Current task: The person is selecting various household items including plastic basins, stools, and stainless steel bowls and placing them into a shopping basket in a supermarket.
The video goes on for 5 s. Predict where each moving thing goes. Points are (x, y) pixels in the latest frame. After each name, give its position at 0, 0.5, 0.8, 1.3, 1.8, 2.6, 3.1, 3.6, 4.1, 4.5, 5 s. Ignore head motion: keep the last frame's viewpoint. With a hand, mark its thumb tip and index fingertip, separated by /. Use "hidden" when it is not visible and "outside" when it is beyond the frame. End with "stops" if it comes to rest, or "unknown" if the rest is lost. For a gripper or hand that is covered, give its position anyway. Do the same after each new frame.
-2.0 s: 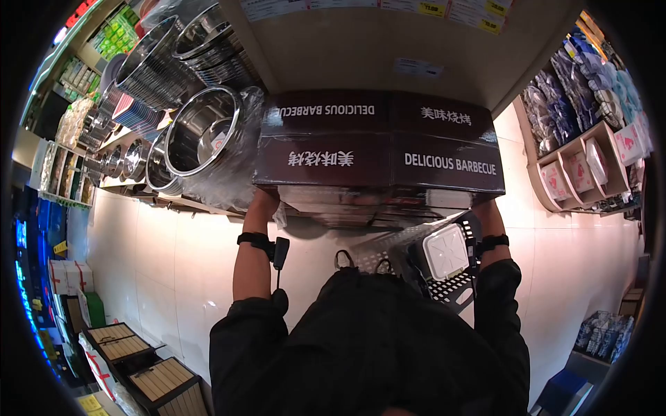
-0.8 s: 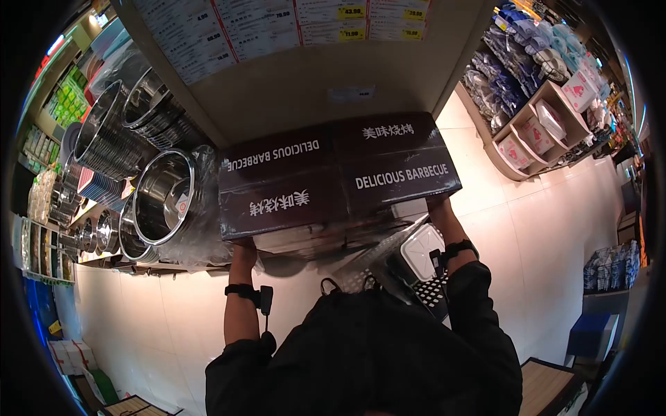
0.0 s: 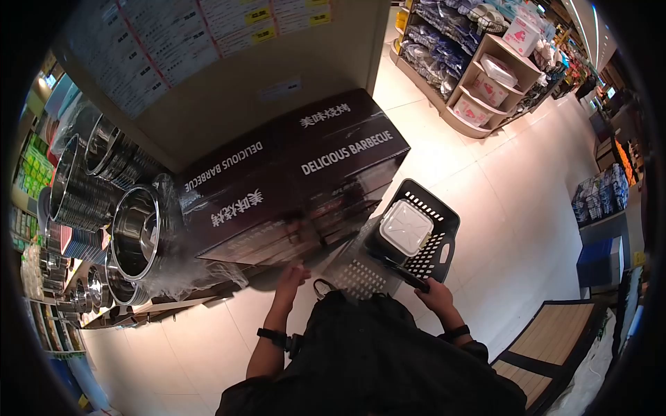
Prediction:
dark gray wheeled shopping basket: (413, 235) (442, 244) (448, 236) (441, 206) (439, 194) (446, 174) (438, 158) (430, 138) (430, 120) (429, 109) (419, 99)
left hand: (300, 264)/(303, 260) (413, 279)/(417, 264) (415, 272)/(415, 264) (433, 253)/(427, 246) (439, 237)/(434, 232) (446, 209)/(442, 204) (448, 193)/(443, 189) (440, 174)/(436, 174) (436, 156)/(430, 153) (431, 142)/(424, 141) (421, 132)/(417, 130)
right hand: (414, 292)/(423, 282) (425, 289)/(431, 285) (435, 279)/(441, 275) (450, 255)/(455, 253) (456, 237)/(460, 235) (464, 205)/(465, 200) (464, 186)/(466, 182) (457, 172)/(459, 168) (451, 152)/(453, 150) (443, 137)/(443, 135) (436, 127)/(435, 125)

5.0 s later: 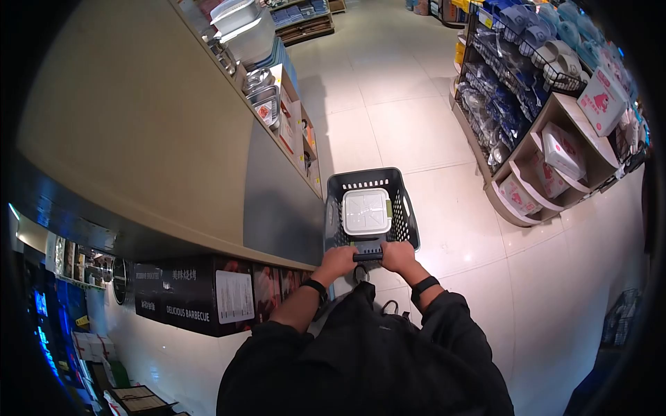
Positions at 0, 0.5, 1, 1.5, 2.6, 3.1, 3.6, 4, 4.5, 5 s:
dark gray wheeled shopping basket: (370, 212) (367, 191) (363, 170) (356, 150) (351, 112) (346, 101) (343, 96) (341, 92) (334, 91) (334, 91)
left hand: (354, 258)/(355, 252) (358, 222)/(359, 217) (346, 187)/(349, 183) (339, 157)/(340, 154) (338, 106)/(338, 104) (335, 90)/(335, 89) (331, 82)/(331, 81) (334, 73)/(329, 72) (283, 109)/(289, 115) (265, 134)/(270, 143)
right hand: (381, 256)/(386, 249) (382, 216)/(386, 212) (370, 182)/(376, 178) (360, 154)/(363, 150) (355, 101)/(358, 100) (351, 86)/(353, 85) (346, 78)/(348, 77) (346, 74)/(348, 73) (312, 66)/(312, 67) (268, 95)/(270, 98)

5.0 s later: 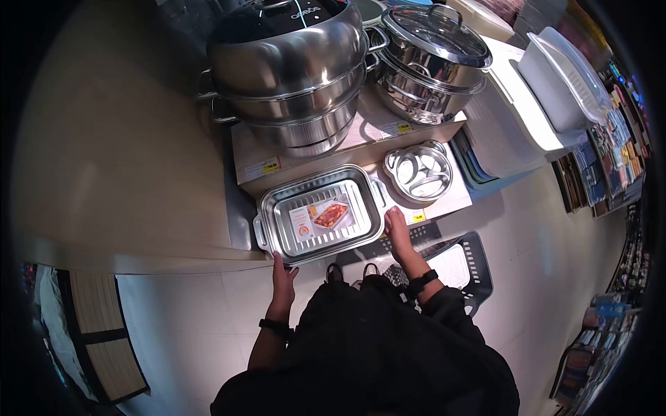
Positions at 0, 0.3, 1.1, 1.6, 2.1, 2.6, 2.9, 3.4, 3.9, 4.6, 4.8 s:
dark gray wheeled shopping basket: (453, 270) (453, 270) (453, 270) (453, 270) (456, 282) (470, 273) (476, 270) (485, 261) (487, 249) stops
left hand: (274, 251)/(284, 247) (268, 246)/(276, 237) (267, 257)/(274, 252) (376, 282)/(375, 277) (438, 314)/(449, 305) (461, 302)/(464, 296) (471, 296)/(473, 290) (490, 285)/(492, 272) (408, 210)/(397, 206) (387, 157)/(389, 157) (383, 160)/(381, 160)
right hand: (393, 205)/(388, 211) (382, 197)/(382, 195) (400, 206)/(399, 202) (451, 311)/(464, 306) (444, 331)/(450, 330) (466, 320)/(470, 319) (478, 313)/(482, 312) (490, 299)/(493, 299) (491, 222)/(485, 211) (450, 154)/(446, 151) (440, 147)/(436, 146)

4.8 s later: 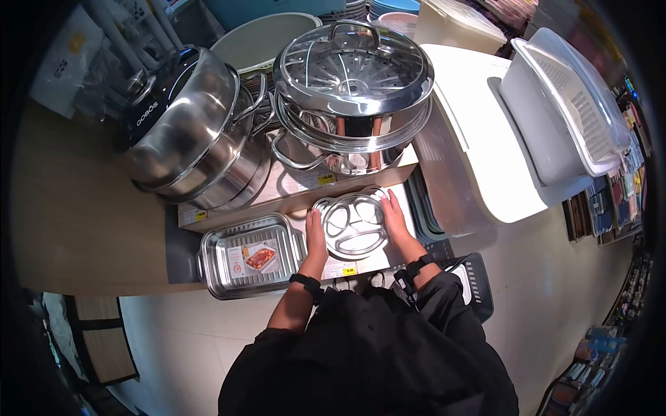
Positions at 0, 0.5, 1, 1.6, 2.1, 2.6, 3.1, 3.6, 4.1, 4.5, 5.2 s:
dark gray wheeled shopping basket: (458, 288) (458, 288) (458, 288) (450, 307) (458, 299) (472, 294) (482, 285) (494, 268) (503, 257) (507, 246) (512, 229)
left hand: (313, 208)/(317, 204) (313, 208)/(314, 204) (338, 235)/(331, 216) (428, 322)/(439, 299) (437, 339)/(447, 330) (461, 328)/(463, 324) (481, 320)/(482, 316) (503, 303)/(503, 298) (520, 286)/(520, 282) (529, 270)/(528, 267) (538, 252)/(537, 248)
right hand: (383, 193)/(387, 188) (383, 195)/(385, 188) (438, 278)/(451, 266) (426, 347)/(434, 349) (442, 350)/(450, 349) (468, 340)/(470, 341) (483, 335)/(489, 334) (507, 315)/(511, 314) (523, 297)/(526, 295) (533, 280)/(536, 279) (543, 258)/(545, 257)

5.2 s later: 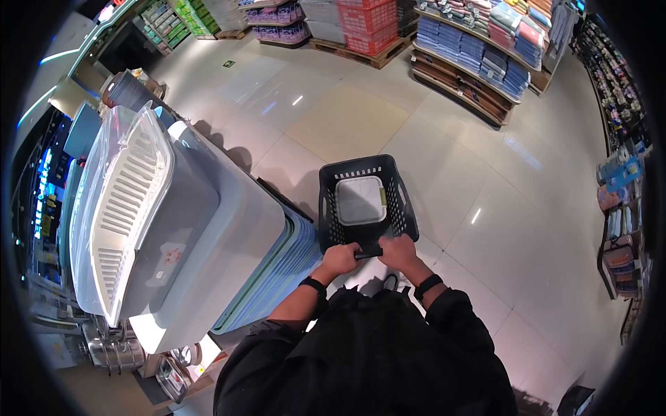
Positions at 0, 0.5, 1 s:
dark gray wheeled shopping basket: (366, 204) (357, 177) (336, 145)
left hand: (359, 257)/(357, 250) (363, 225)/(360, 219) (350, 184)/(346, 181)
right hand: (381, 251)/(385, 247) (383, 217)/(385, 209) (369, 176)/(369, 170)

